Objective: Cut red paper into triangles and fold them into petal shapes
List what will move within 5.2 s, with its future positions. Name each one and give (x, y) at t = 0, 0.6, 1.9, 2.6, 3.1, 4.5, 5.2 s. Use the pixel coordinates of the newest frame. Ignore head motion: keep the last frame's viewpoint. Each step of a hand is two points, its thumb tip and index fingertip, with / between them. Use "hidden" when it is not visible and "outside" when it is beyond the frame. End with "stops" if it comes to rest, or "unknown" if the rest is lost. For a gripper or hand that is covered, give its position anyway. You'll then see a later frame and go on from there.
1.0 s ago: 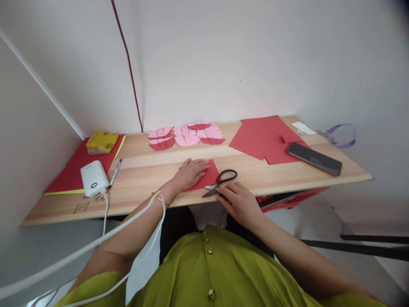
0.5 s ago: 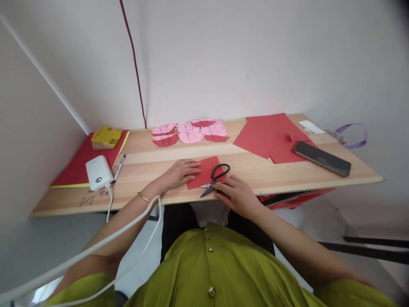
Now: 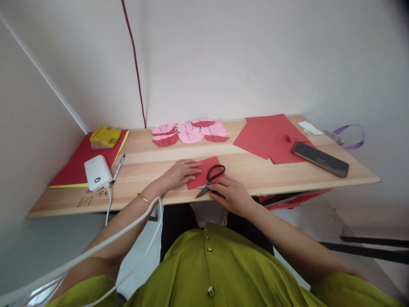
black scissors: (210, 181) (208, 182) (264, 139) stops
red paper square for folding: hidden hidden hidden (205, 173) (205, 173) (200, 141) (199, 144)
red paper square: (204, 171) (204, 171) (207, 171) (207, 155) (200, 145) (250, 138) (250, 138)
left hand: (195, 177)/(202, 172) (195, 178)/(202, 173) (197, 172)/(199, 172) (196, 157)/(199, 159) (190, 148)/(192, 148) (197, 140)/(198, 140) (194, 142)/(196, 137)
right hand: (212, 194)/(209, 190) (208, 197)/(206, 192) (230, 158)/(228, 158) (218, 161)/(218, 145) (211, 160)/(207, 156) (202, 146)/(200, 145) (207, 149)/(203, 146)

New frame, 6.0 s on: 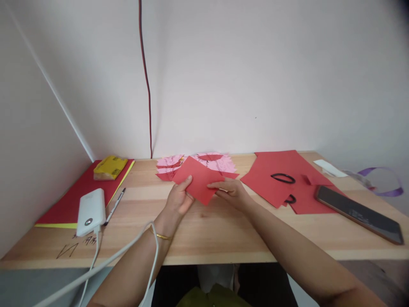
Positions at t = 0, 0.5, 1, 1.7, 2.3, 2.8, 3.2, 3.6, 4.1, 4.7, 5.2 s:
red paper square for folding: (198, 180) (199, 173) (200, 173) (198, 176) (206, 182) (195, 174) (191, 173) (192, 173) (189, 172) (192, 172) (195, 174)
left hand: (192, 176)/(194, 168) (191, 174)/(195, 167) (204, 182)/(201, 175) (205, 184)/(202, 176) (210, 189)/(209, 180) (207, 184)/(205, 178) (203, 181)/(201, 175) (204, 182)/(203, 179) (202, 181)/(200, 178) (205, 184)/(203, 181) (209, 186)/(207, 180)
right hand: (214, 190)/(208, 187) (218, 183)/(222, 187) (216, 184)/(220, 177) (214, 185)/(216, 191) (216, 181)/(220, 188) (213, 186)/(215, 194) (212, 192)/(210, 194) (212, 190)/(214, 194) (212, 191)/(216, 194) (212, 189)/(214, 193) (217, 186)/(212, 185)

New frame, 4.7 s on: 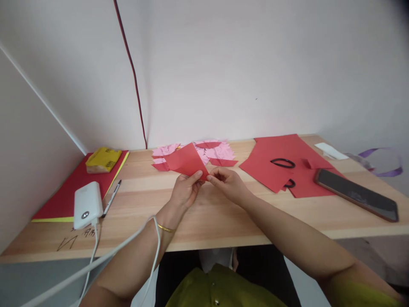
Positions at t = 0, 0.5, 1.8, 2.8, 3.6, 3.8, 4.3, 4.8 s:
red paper square for folding: (187, 161) (190, 163) (199, 165) (209, 201) (211, 204) stops
left hand: (201, 173)/(200, 170) (206, 175)/(204, 169) (200, 170)/(198, 169) (210, 213)/(219, 209) (209, 222)/(226, 216) (210, 223)/(227, 216) (206, 228)/(221, 217) (193, 232)/(204, 222)
right hand: (209, 177)/(212, 181) (214, 174)/(208, 173) (215, 171)/(218, 176) (221, 203)/(223, 201) (248, 228)/(236, 220) (249, 227)/(237, 219) (249, 224)/(237, 219) (254, 221)/(244, 218)

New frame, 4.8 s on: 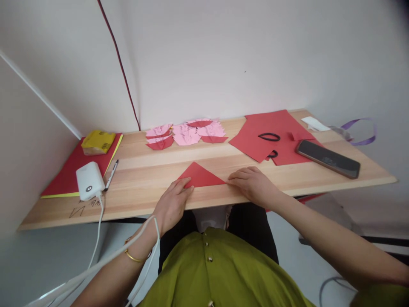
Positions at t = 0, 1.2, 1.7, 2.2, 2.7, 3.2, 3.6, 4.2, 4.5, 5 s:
red paper square for folding: (199, 176) (203, 183) (194, 200) (197, 193) (197, 178) (206, 191) (206, 186) stops
left hand: (185, 196)/(195, 189) (182, 193)/(188, 187) (199, 209)/(201, 211) (203, 199)/(205, 191) (190, 182)/(188, 181) (192, 202)/(197, 197) (191, 196)/(191, 197) (191, 191)/(186, 197) stops
right hand: (236, 184)/(229, 183) (225, 206)/(222, 203) (218, 221)/(214, 223) (223, 192)/(221, 191) (220, 176)/(217, 177) (220, 198)/(215, 194) (217, 193)/(220, 195) stops

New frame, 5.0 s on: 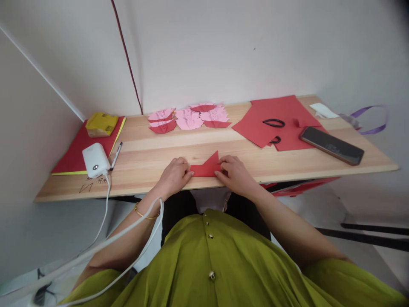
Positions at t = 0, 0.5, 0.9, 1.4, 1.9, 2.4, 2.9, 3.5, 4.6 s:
red paper square for folding: (207, 167) (207, 168) (207, 168) (207, 168) (208, 165) (209, 165) (209, 167) (207, 182) (215, 176)
left hand: (192, 173)/(188, 177) (193, 173)/(189, 178) (192, 172)/(188, 177) (193, 172)/(189, 176) (198, 178)/(207, 175) (197, 180)/(203, 179) (189, 179)/(196, 179) (199, 190)/(202, 184) (202, 162)/(198, 170)
right hand: (217, 172)/(221, 176) (216, 174)/(221, 176) (216, 173)/(221, 176) (216, 173)/(219, 173) (214, 174)/(208, 173) (214, 181)/(212, 181) (227, 180)/(219, 181) (218, 188)/(213, 186) (218, 167)/(222, 172)

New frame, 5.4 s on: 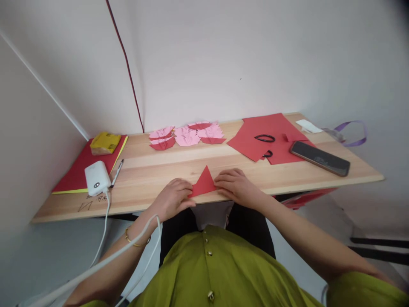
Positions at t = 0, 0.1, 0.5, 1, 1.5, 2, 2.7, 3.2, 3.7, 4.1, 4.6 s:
black scissors: (265, 141) (265, 141) (265, 141) (265, 141) (265, 141) (253, 150) (226, 170) (224, 167) (224, 170) (222, 177) (221, 186)
red paper square: (248, 145) (248, 145) (248, 145) (248, 144) (253, 127) stops
left hand: (195, 203)/(195, 196) (197, 202)/(198, 191) (202, 197)/(205, 191) (202, 193)/(204, 188) (202, 193)/(204, 188) (201, 190)/(205, 188) (200, 186)/(204, 177) (198, 184)/(204, 177) (197, 184)/(204, 176) (198, 185)/(204, 176) (196, 185)/(204, 186)
right hand: (220, 189)/(216, 186) (220, 185)/(215, 182) (222, 177)/(220, 178) (261, 145)/(263, 141) (267, 136)/(269, 137) (260, 154)/(258, 154) (233, 178)/(224, 174) (231, 175)/(222, 171) (232, 178)/(222, 174) (230, 185)/(220, 182) (228, 204)/(218, 191)

